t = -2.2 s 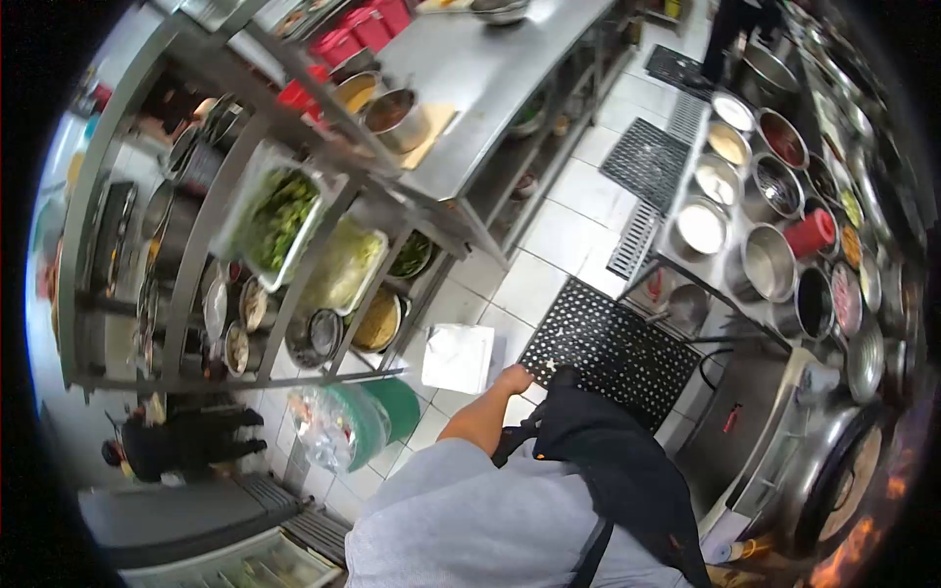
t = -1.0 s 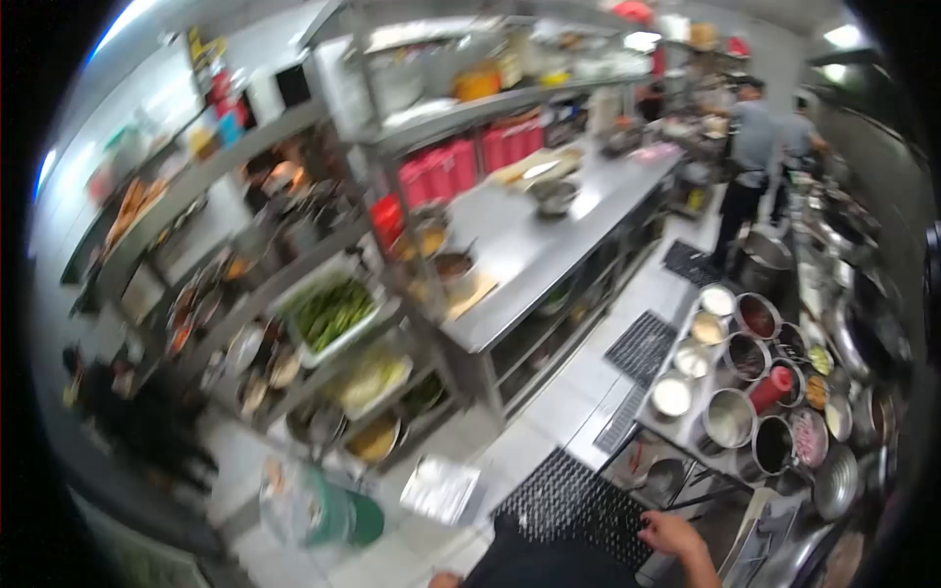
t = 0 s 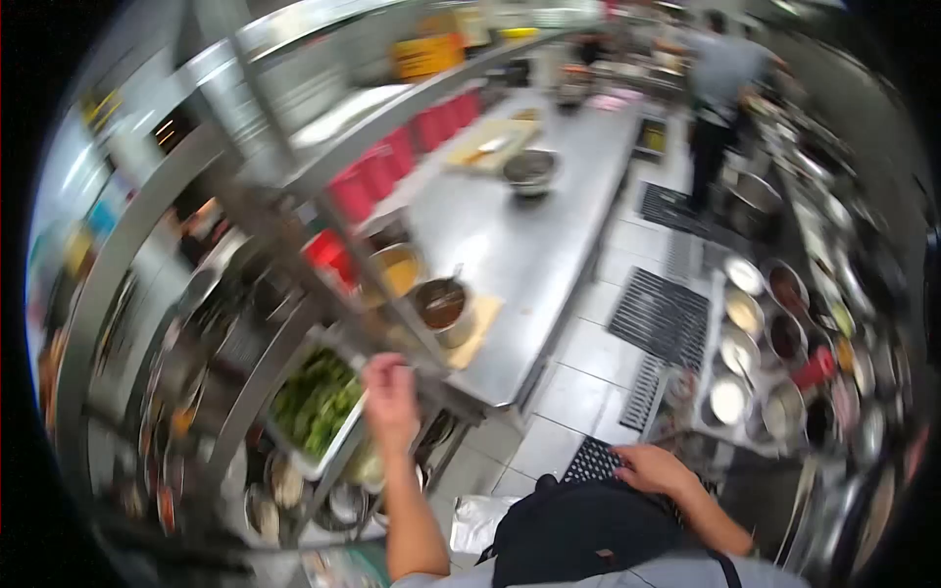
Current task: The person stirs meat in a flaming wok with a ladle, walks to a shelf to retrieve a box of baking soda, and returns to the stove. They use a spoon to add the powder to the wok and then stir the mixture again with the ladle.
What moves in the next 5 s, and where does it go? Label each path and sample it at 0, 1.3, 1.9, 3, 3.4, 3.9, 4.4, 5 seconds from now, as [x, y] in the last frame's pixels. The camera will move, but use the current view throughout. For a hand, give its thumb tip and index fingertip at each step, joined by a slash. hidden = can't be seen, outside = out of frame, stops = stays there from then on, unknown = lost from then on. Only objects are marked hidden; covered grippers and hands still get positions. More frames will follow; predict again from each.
left hand: [404, 369]/[398, 361] [696, 420]/[707, 393] [774, 511]/[779, 496] [772, 488]/[780, 477] [825, 517]/[832, 507] [821, 552]/[818, 549] stops
right hand: [616, 473]/[615, 452] [713, 527]/[716, 512] unknown

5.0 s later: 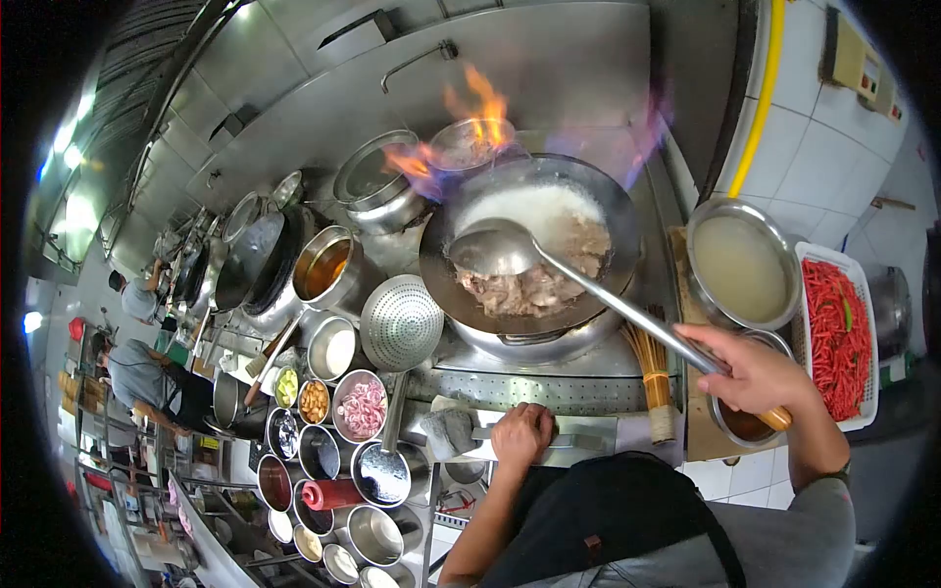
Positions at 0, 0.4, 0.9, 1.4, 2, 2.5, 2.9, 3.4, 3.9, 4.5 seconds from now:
long steel ladle with wooden handle: [610, 300] [591, 255] [605, 222] [592, 238] [565, 271] [544, 299] [538, 249] [638, 214] [670, 241] [574, 266]
right hand: [702, 387]/[681, 332] [662, 324]/[638, 279] [706, 251]/[667, 229] [623, 281]/[620, 258] [641, 319]/[622, 292] [631, 359]/[614, 317] [640, 292]/[605, 257] [741, 262]/[713, 224] [759, 299]/[740, 260] [615, 316]/[609, 295]

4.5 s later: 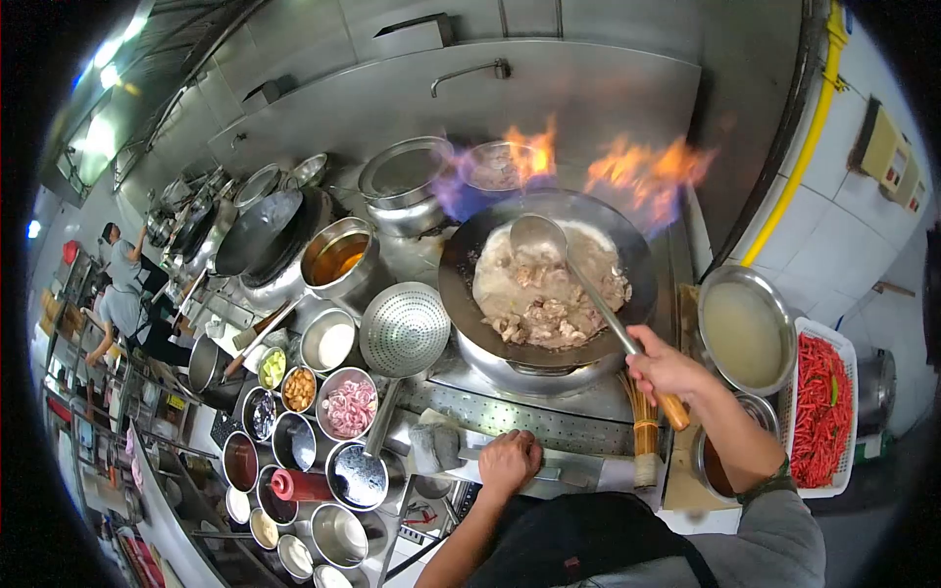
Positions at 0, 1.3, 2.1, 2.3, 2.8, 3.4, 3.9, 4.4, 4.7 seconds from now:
long steel ladle with wooden handle: [601, 309] [641, 292] [619, 326] [626, 329] [638, 360] [666, 298] [625, 365] [665, 364] [638, 299]
right hand: [626, 362]/[622, 341] [676, 363]/[677, 322] [667, 386]/[650, 361] [678, 397]/[663, 365] [709, 433]/[695, 383] [683, 356]/[688, 322] [662, 445]/[656, 413] [724, 432]/[711, 388] [672, 381]/[674, 337]

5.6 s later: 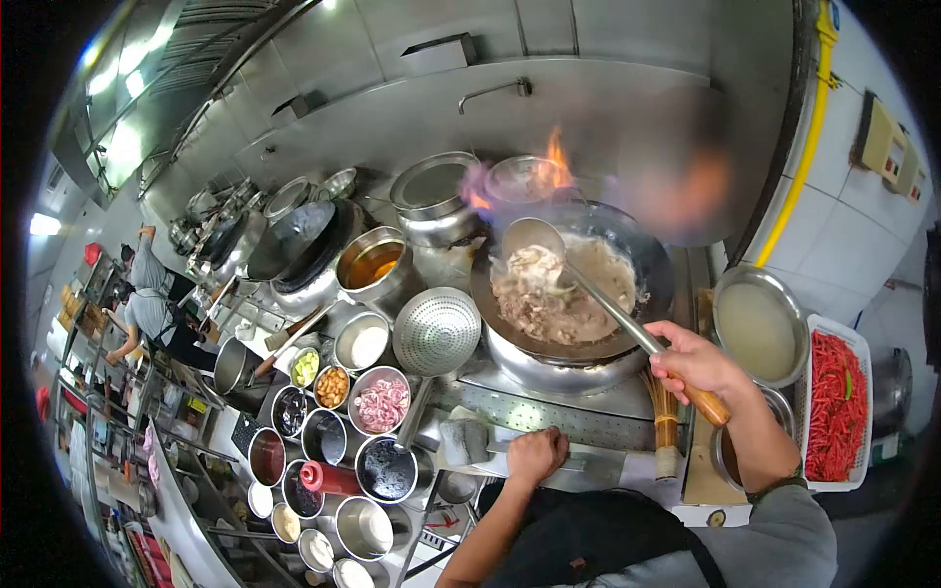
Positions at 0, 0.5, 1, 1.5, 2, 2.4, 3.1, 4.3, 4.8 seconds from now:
long steel ladle with wooden handle: [610, 307] [615, 340] [585, 288] [683, 288] [694, 314] [668, 278] [624, 336] [612, 366] [650, 308]
batch of chopped meat pieces: [556, 295] [578, 297] [558, 293] [585, 302] [581, 301] [568, 281] [562, 302] [571, 304] [579, 292]
right hand: [652, 361]/[640, 336] [670, 402]/[658, 362] [647, 335]/[623, 305] [756, 331]/[736, 300] [764, 360]/[747, 329] [698, 343]/[699, 308] [659, 370]/[649, 361] [661, 440]/[656, 402] [692, 378]/[690, 338]

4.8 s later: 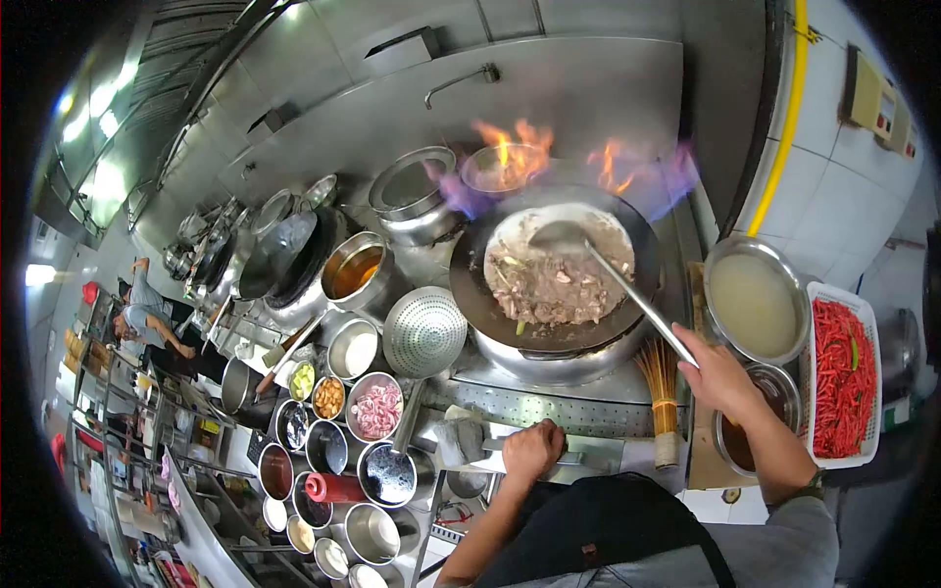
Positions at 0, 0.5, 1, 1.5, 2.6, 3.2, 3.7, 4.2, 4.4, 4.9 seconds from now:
long steel ladle with wooden handle: [632, 293] [611, 295] [630, 303] [626, 308] [603, 278] [607, 352] [633, 400] [630, 310] [645, 322] [594, 263]
batch of chopped meat pieces: [556, 282] [553, 288] [549, 283] [559, 282] [542, 292] [513, 332] [500, 356] [537, 314] [544, 308] [556, 280]
left hand: [562, 429]/[552, 434] [562, 431]/[552, 434] [564, 430]/[553, 433] [565, 434]/[554, 434] outside unknown
right hand: [683, 364]/[678, 321] [657, 354]/[653, 317] [647, 357]/[650, 331] [643, 382]/[649, 350] [620, 319]/[625, 296] [636, 403]/[638, 376] [679, 485]/[687, 437] [678, 382]/[674, 339] [709, 395]/[699, 354] [659, 310]/[635, 279]

